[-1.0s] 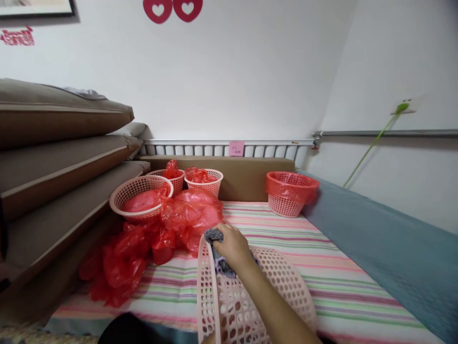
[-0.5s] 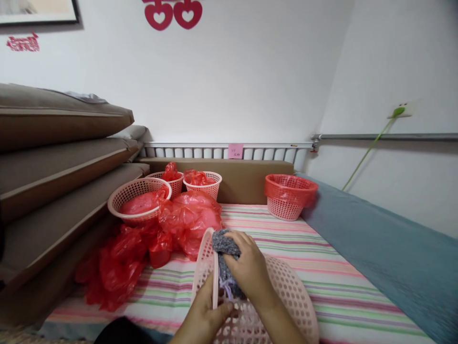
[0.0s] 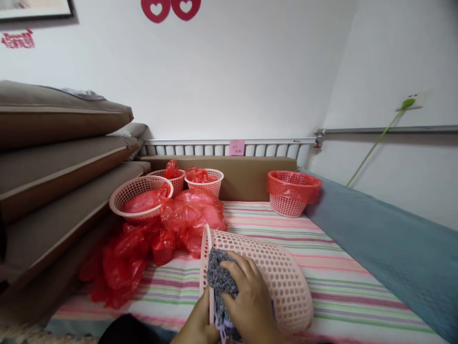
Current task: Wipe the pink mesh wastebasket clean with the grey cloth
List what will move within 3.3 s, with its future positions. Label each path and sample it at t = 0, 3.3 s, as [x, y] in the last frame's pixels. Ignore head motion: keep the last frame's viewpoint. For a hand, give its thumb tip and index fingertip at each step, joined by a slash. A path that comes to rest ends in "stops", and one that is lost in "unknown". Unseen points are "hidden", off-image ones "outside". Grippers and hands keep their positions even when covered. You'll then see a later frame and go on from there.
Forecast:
pink mesh wastebasket: [256, 284] [264, 295]
grey cloth: [223, 282] [228, 254]
left hand: [231, 327]/[229, 278] [252, 323]/[247, 290]
right hand: [234, 289]/[219, 266] [226, 244]/[219, 232]

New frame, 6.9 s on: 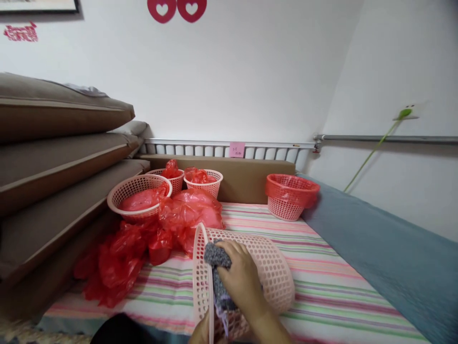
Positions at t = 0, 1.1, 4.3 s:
pink mesh wastebasket: [243, 280] [243, 277] [250, 292]
grey cloth: [221, 271] [229, 269] [219, 254]
left hand: [230, 343]/[238, 306] [235, 306]/[231, 273] [223, 312]/[232, 291]
right hand: [226, 266]/[214, 246] [233, 248]/[228, 234] [216, 245]/[211, 233]

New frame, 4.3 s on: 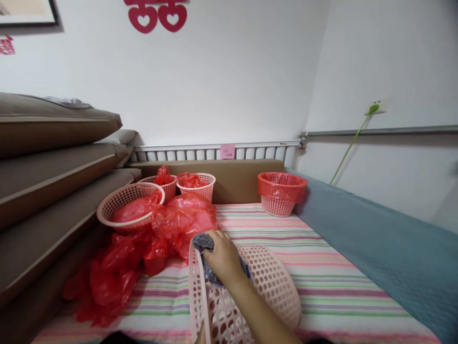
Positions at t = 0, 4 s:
pink mesh wastebasket: [243, 291] [238, 305]
grey cloth: [212, 257] [215, 266]
right hand: [208, 248]/[203, 237] [215, 259]/[208, 244]

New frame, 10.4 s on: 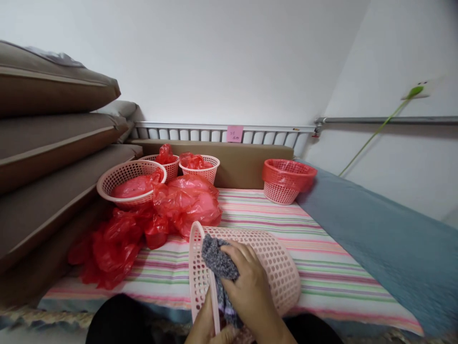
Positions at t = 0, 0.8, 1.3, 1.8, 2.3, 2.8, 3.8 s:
pink mesh wastebasket: [244, 277] [247, 284] [248, 285] [253, 292] [255, 290] [248, 260] [248, 275]
grey cloth: [221, 268] [223, 269] [229, 263] [229, 272] [232, 243] [229, 250] [234, 251]
left hand: [237, 322]/[229, 273] [229, 340]/[227, 289] [219, 339]/[220, 287] unknown
right hand: [233, 272]/[219, 249] [239, 273]/[223, 249] [233, 254]/[230, 234] [239, 270]/[227, 249] [238, 239]/[230, 223] [235, 255]/[228, 237] [240, 252]/[232, 234]

